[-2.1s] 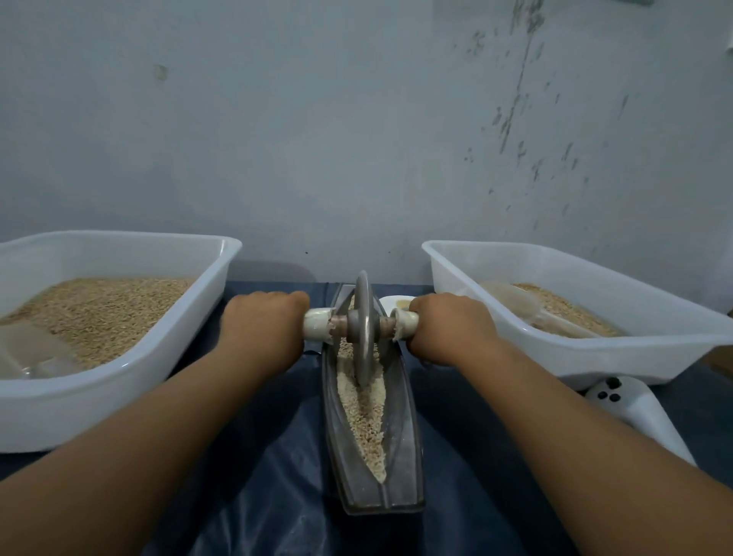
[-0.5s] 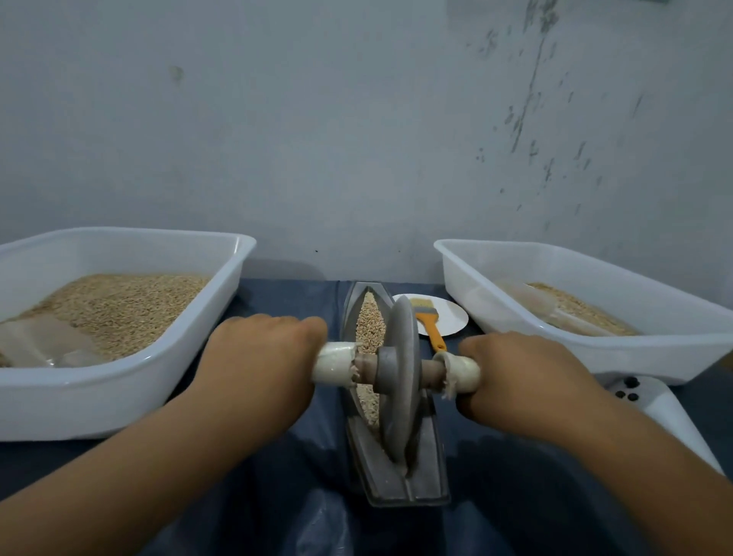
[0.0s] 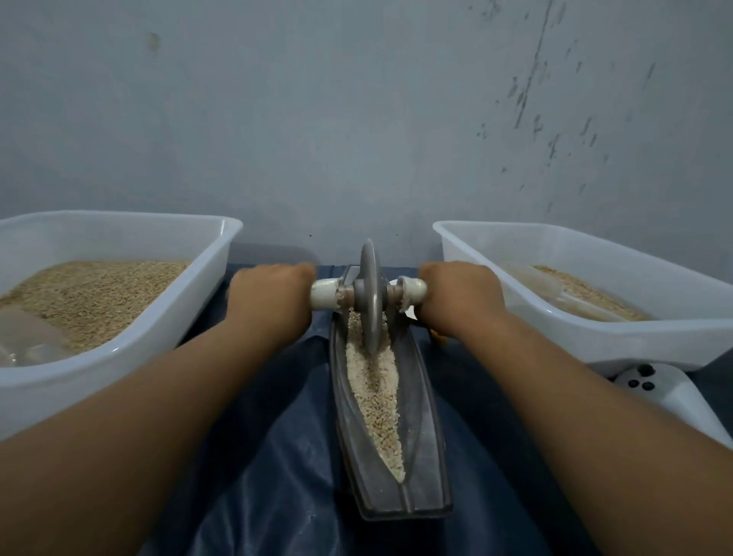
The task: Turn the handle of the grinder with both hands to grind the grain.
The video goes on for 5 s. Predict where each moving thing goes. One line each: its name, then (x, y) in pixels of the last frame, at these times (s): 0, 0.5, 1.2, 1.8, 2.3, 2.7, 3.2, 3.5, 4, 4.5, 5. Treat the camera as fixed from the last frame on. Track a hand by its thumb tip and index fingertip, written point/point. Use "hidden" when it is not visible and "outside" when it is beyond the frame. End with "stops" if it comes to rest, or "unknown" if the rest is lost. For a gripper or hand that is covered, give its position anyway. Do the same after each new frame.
metal grinding wheel with handles: (370, 295) (388, 364) (375, 318) (376, 314) (380, 332) (384, 345) (373, 314) (389, 361) (370, 294) (373, 350) (382, 330)
left hand: (300, 296)/(302, 290) (288, 362)/(275, 357) (301, 322)/(300, 313) (299, 319)/(300, 308) (293, 329)/(292, 325) (285, 341)/(281, 337) (296, 318)/(296, 312) (261, 374)/(260, 365) (297, 299)/(297, 292) (276, 359)/(270, 355) (293, 326)/(293, 316)
right hand: (430, 305)/(434, 297) (469, 373)/(483, 363) (440, 330)/(443, 322) (442, 329)/(440, 318) (451, 342)/(454, 336) (459, 361)/(465, 354) (439, 327)/(446, 314) (479, 375)/(493, 364) (435, 302)/(441, 297) (459, 348)/(466, 341) (446, 343)/(452, 335)

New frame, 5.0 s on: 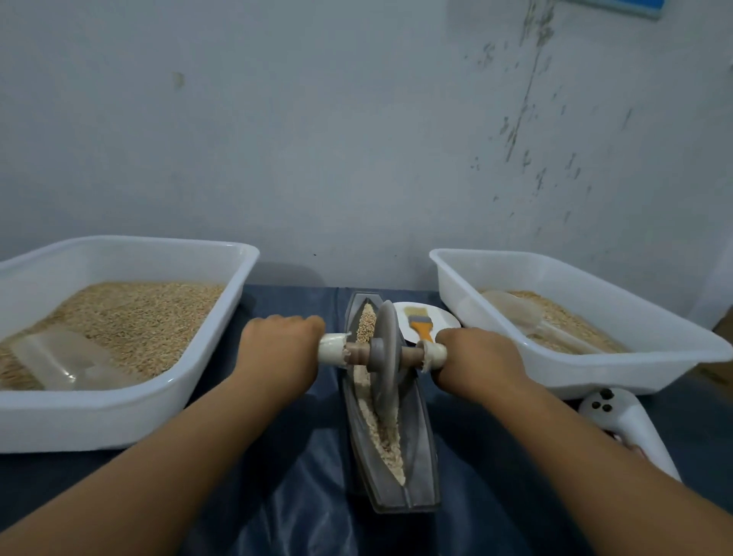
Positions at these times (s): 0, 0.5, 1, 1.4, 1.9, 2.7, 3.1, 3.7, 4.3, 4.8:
metal grinding wheel with handles: (385, 355) (383, 358) (386, 381) (373, 335) (395, 390) (387, 385) (376, 329) (387, 387) (375, 326) (391, 389)
left hand: (309, 351)/(310, 342) (300, 357)/(302, 351) (301, 379)/(297, 372) (312, 337)/(310, 329) (290, 405)/(298, 390) (301, 392)/(300, 384) (317, 327)/(317, 318) (302, 402)/(302, 387) (324, 327)/(317, 317) (293, 407)/(301, 387)
right hand: (439, 366)/(444, 360) (440, 364)/(445, 357) (451, 385)/(461, 379) (426, 343)/(416, 321) (453, 398)/(464, 388) (447, 393)/(459, 384) (422, 341)/(421, 331) (444, 390)/(453, 381) (413, 333)/(423, 328) (436, 393)/(447, 378)

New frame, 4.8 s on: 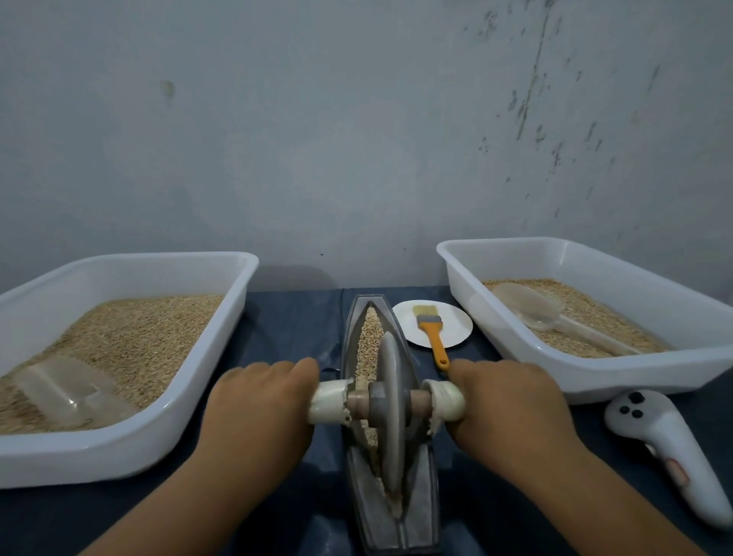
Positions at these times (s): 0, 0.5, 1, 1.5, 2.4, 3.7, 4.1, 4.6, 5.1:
metal grinding wheel with handles: (392, 406) (377, 331) (397, 404) (378, 327) (381, 356) (382, 335) (389, 388) (383, 356) (388, 394)
left hand: (291, 428)/(295, 410) (324, 337)/(318, 325) (297, 419)/(305, 403) (324, 334)/(317, 324) (317, 365)/(313, 356) (322, 339)/(322, 328) (316, 387)/(313, 381) (317, 366)/(315, 356) (313, 394)/(309, 388)
right hand: (442, 408)/(453, 390) (419, 341)/(426, 329) (449, 408)/(466, 400) (425, 335)/(429, 326) (435, 359)/(429, 347) (423, 339)/(425, 334) (444, 390)/(452, 385) (429, 356)/(427, 342) (437, 390)/(452, 384)

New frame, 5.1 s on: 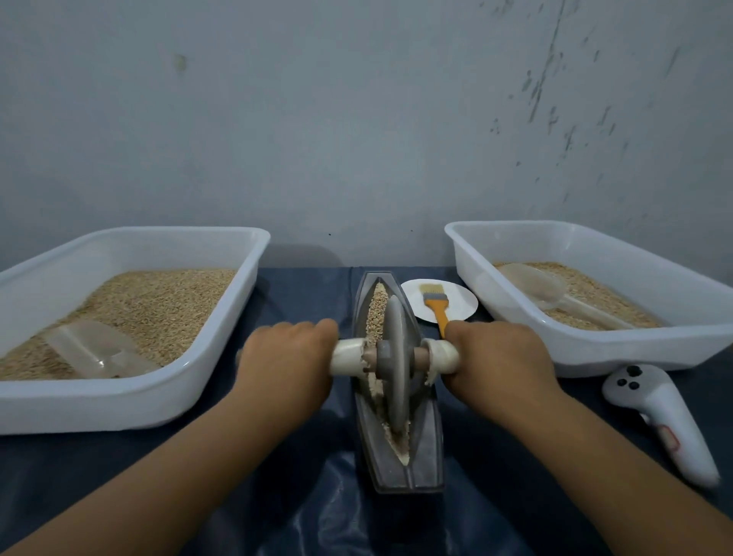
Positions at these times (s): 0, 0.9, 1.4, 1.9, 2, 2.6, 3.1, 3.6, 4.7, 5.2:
metal grinding wheel with handles: (396, 360) (383, 319) (397, 370) (381, 302) (386, 311) (397, 367) (386, 300) (399, 381) (397, 382) (387, 301)
left hand: (325, 359)/(322, 352) (329, 327)/(324, 320) (320, 369)/(318, 363) (330, 309)/(329, 301) (331, 316)/(330, 307) (321, 374)/(320, 364) (335, 305)/(331, 296) (305, 406)/(308, 387) (300, 416)/(303, 394) (334, 305)/(330, 293)
right hand: (443, 359)/(457, 352) (437, 324)/(438, 319) (451, 373)/(463, 363) (426, 311)/(431, 301) (429, 317)/(433, 312) (447, 368)/(463, 363) (426, 307)/(432, 297) (452, 381)/(466, 371) (451, 380)/(464, 366) (427, 305)/(430, 298)

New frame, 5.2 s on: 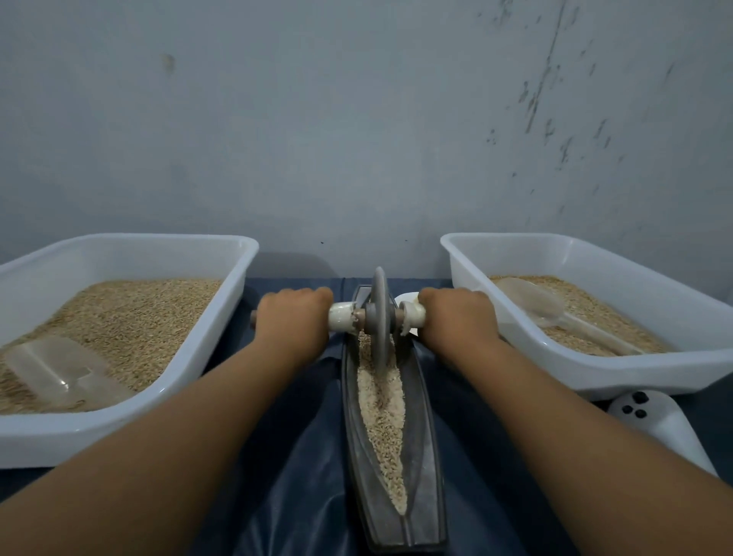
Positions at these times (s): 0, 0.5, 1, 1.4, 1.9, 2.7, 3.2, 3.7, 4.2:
metal grinding wheel with handles: (380, 318) (393, 405) (376, 317) (389, 381) (382, 335) (398, 421) (382, 317) (390, 410) (379, 329)
left hand: (324, 321)/(320, 309) (288, 430)/(292, 410) (323, 324)/(319, 312) (312, 386)/(309, 375) (323, 341)/(319, 330) (278, 454)/(285, 426) (319, 317)/(320, 308) (292, 432)/(293, 412) (316, 337)/(314, 327)
right hand: (422, 322)/(426, 315) (452, 410)/(464, 393) (421, 320)/(427, 309) (443, 385)/(450, 372) (429, 340)/(431, 330) (457, 428)/(476, 412) (418, 322)/(427, 312) (453, 414)/(470, 398) (428, 328)/(430, 321)

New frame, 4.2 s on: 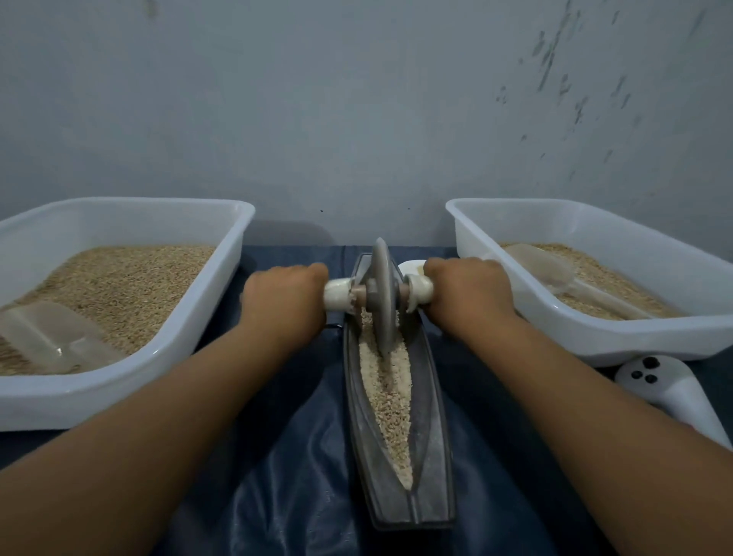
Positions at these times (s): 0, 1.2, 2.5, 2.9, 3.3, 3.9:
metal grinding wheel with handles: (381, 295) (384, 279) (386, 304) (400, 376) (385, 288) (402, 372)
left hand: (317, 303)/(314, 293) (320, 283)/(323, 272) (323, 307)/(320, 295) (282, 412)/(290, 385) (323, 295)/(320, 280) (302, 373)/(303, 363)
right hand: (433, 294)/(434, 287) (432, 282)/(434, 276) (435, 310)/(436, 298) (459, 378)/(473, 360) (430, 291)/(433, 283) (470, 388)/(481, 374)

